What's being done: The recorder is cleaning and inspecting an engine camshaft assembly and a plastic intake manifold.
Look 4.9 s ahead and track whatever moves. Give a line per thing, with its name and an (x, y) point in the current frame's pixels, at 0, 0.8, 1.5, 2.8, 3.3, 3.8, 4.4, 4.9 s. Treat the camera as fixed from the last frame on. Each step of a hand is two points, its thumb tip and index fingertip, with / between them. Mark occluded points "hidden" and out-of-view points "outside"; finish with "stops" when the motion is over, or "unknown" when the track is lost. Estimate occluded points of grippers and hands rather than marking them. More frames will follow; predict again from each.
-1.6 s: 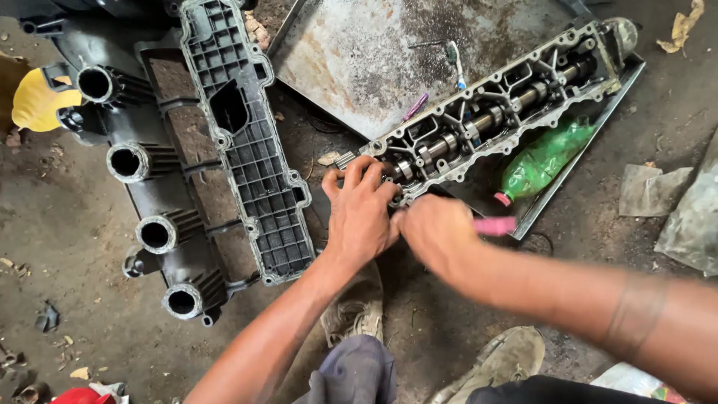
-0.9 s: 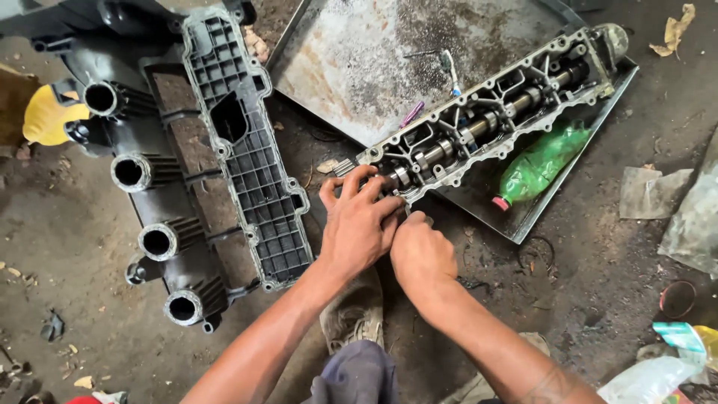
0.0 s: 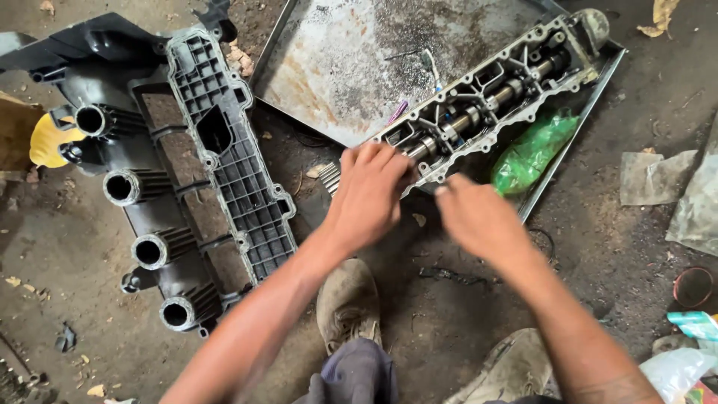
pink utility knife: hidden (413, 182) (417, 186) hidden (344, 115) (351, 110) (466, 120) (504, 138)
left hand: (405, 182)/(411, 175) (329, 165)/(335, 156) (326, 164)/(331, 156) (311, 172)/(327, 155) (306, 170)/(316, 149) (318, 177)/(322, 159) (335, 180)/(330, 178) (348, 176)/(325, 170)
right hand: (443, 187)/(455, 198) (377, 172)/(381, 167) (367, 180)/(371, 180) (356, 174)/(364, 179) (356, 173)/(367, 167) (360, 169)/(364, 159) (392, 136)/(398, 130) (430, 147)/(436, 142)

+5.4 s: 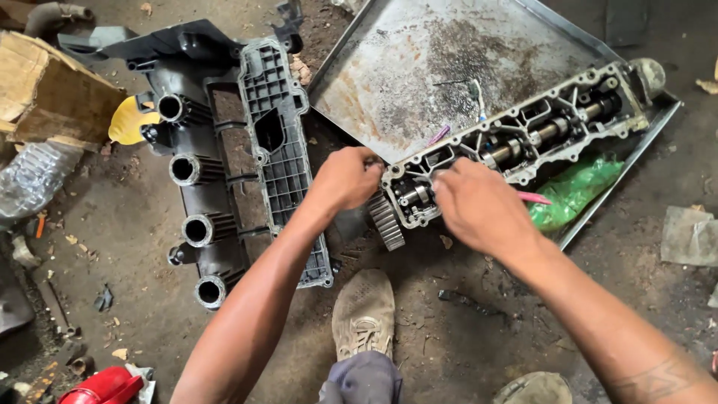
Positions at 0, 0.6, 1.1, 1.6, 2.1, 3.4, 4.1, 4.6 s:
pink utility knife: (499, 191) (463, 159) (433, 140) (463, 191) (444, 219) (438, 134) (439, 124) (450, 120)
left hand: (379, 165)/(376, 159) (367, 171)/(379, 164) (359, 173)/(373, 165) (370, 180)/(382, 172) (370, 175)/(382, 170) (363, 180)/(376, 169) stops
right hand: (437, 185)/(443, 190) (411, 183)/(412, 182) (394, 182)/(402, 185) (407, 188)/(407, 201) (404, 171)/(401, 187) (402, 185)/(407, 184) (398, 189)/(415, 182) (391, 187)/(410, 184)

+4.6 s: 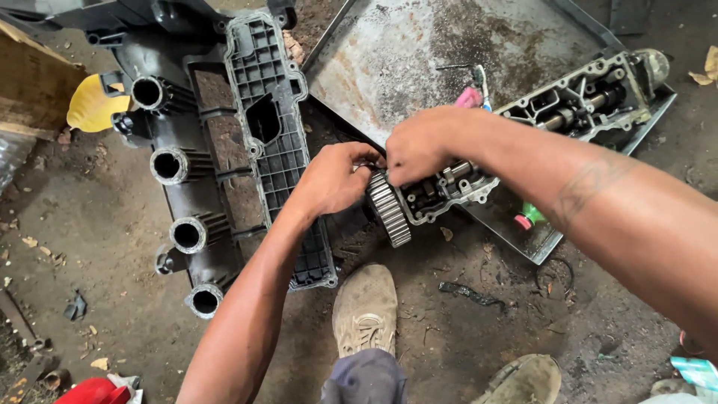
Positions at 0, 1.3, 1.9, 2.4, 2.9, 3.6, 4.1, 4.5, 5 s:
pink utility knife: (458, 109) hidden (437, 157) (466, 179) (466, 187) (475, 194) (473, 185) (475, 168) (464, 168)
left hand: (364, 172)/(379, 159) (368, 170)/(381, 161) (369, 166)/(383, 159) (390, 178)/(371, 166) (388, 169)/(369, 164) (374, 160)/(358, 155) (389, 167)/(380, 147) (375, 140)/(371, 140) (370, 164)/(380, 156)
right hand: (395, 179)/(413, 175) (406, 183)/(417, 178) (414, 160)/(419, 155) (427, 169)/(426, 157) (432, 170)/(431, 162) (435, 174)/(435, 166) (420, 187)/(420, 176) (423, 186)/(421, 186) (409, 175)/(413, 169)

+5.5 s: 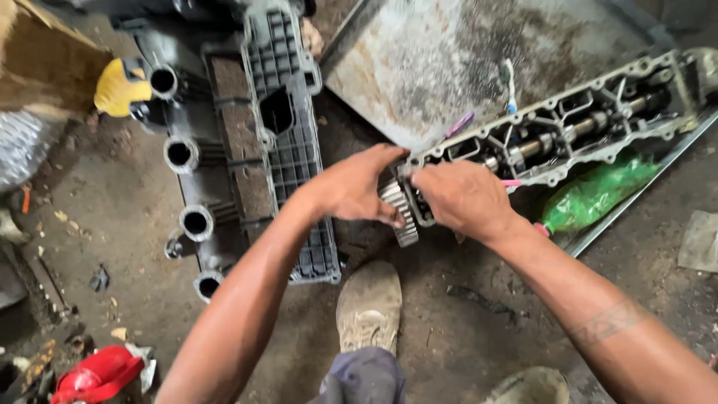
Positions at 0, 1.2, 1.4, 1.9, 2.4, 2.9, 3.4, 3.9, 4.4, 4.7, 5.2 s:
pink utility knife: (477, 181) (473, 170) (457, 159) (429, 126) (410, 144) (454, 162) (470, 161) (479, 161) (468, 178) (464, 182) (470, 190)
left hand: (400, 225)/(405, 148) (394, 229)/(402, 158) (378, 161)/(385, 123) (355, 157)/(370, 120) (350, 157)/(365, 122) (386, 169)/(376, 157) (393, 170)/(374, 156) (393, 167)/(393, 162) (396, 166)/(392, 144) (351, 116)/(349, 93) (387, 163)/(384, 160)
right hand: (426, 191)/(421, 184) (414, 180)/(417, 171) (406, 182)/(405, 174) (398, 176)/(403, 165) (394, 174)/(389, 169) (419, 148)/(431, 143) (444, 145)/(451, 142) (456, 135)/(459, 132) (435, 159)/(438, 155) (430, 164)/(428, 156) (420, 175)/(427, 173)

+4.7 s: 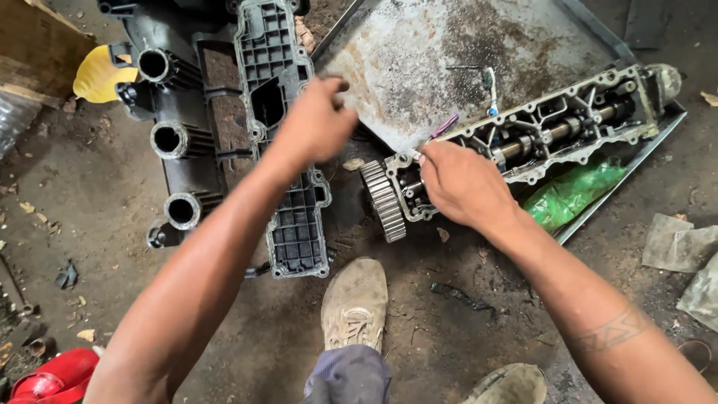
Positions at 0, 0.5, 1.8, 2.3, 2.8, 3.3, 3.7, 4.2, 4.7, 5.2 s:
pink utility knife: (458, 178) (464, 187) (344, 121) (341, 129) (327, 129) (325, 151) (323, 148) (322, 151) (334, 125) (329, 143)
left hand: (348, 111)/(345, 89) (382, 159)/(378, 156) (389, 153)/(399, 150) (379, 170)/(400, 166) (387, 141)/(391, 136) (368, 156)/(378, 140) (380, 162)/(386, 149) (379, 161)/(386, 149) (379, 168)/(384, 160) (376, 179)/(377, 173)
right hand: (426, 160)/(423, 153) (415, 171)/(422, 170) (429, 172)/(436, 158) (417, 171)/(420, 162) (412, 167)/(419, 159) (419, 164)/(422, 155) (418, 167)/(420, 155) (415, 157)/(423, 151) (407, 166)/(413, 155) (402, 181)/(404, 175)

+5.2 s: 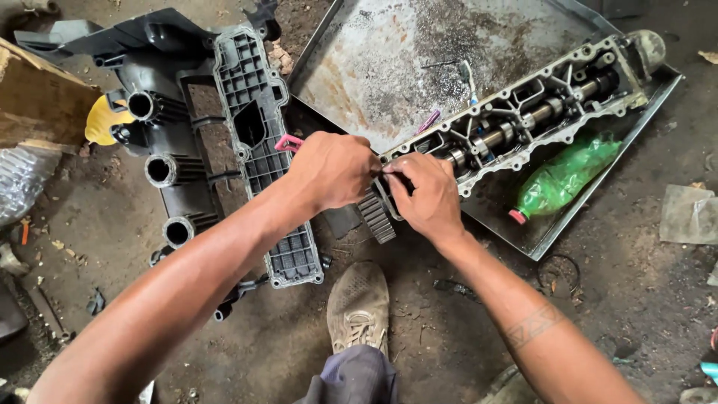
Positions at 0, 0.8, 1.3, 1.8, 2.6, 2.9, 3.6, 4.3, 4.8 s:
pink utility knife: (314, 151) (301, 147) (363, 160) (423, 178) (425, 101) (459, 135) (429, 209) (461, 196) (459, 200)
left hand: (364, 179)/(366, 174) (355, 166)/(370, 164) (374, 130)/(379, 121) (384, 127)/(381, 111) (355, 168)/(362, 158) (368, 169)/(363, 155) (375, 162)/(373, 155) (365, 152)/(390, 154) (380, 165)/(385, 152)
right hand: (390, 179)/(390, 172) (400, 177)/(398, 169) (429, 133)/(415, 127) (412, 142)/(402, 159) (395, 152)/(398, 146) (406, 164)/(408, 158) (395, 171)/(387, 176) (446, 145)/(432, 147) (445, 147)/(428, 152)

